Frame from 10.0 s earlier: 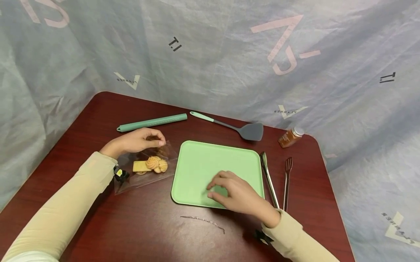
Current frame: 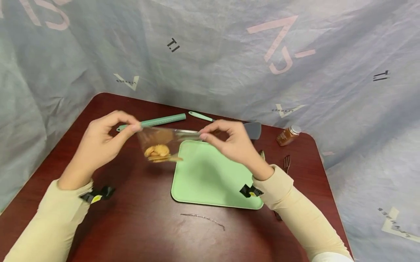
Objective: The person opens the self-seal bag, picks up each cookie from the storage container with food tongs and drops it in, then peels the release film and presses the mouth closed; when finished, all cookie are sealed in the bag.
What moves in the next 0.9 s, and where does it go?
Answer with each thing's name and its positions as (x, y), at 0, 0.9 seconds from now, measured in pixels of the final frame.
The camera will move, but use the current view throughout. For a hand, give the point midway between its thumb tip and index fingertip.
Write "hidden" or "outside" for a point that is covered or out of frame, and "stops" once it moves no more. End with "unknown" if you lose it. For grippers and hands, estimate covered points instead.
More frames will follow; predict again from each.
clear self-seal bag with cookies: (166, 146) (143, 188)
left hand: (141, 128) (120, 165)
right hand: (204, 136) (177, 174)

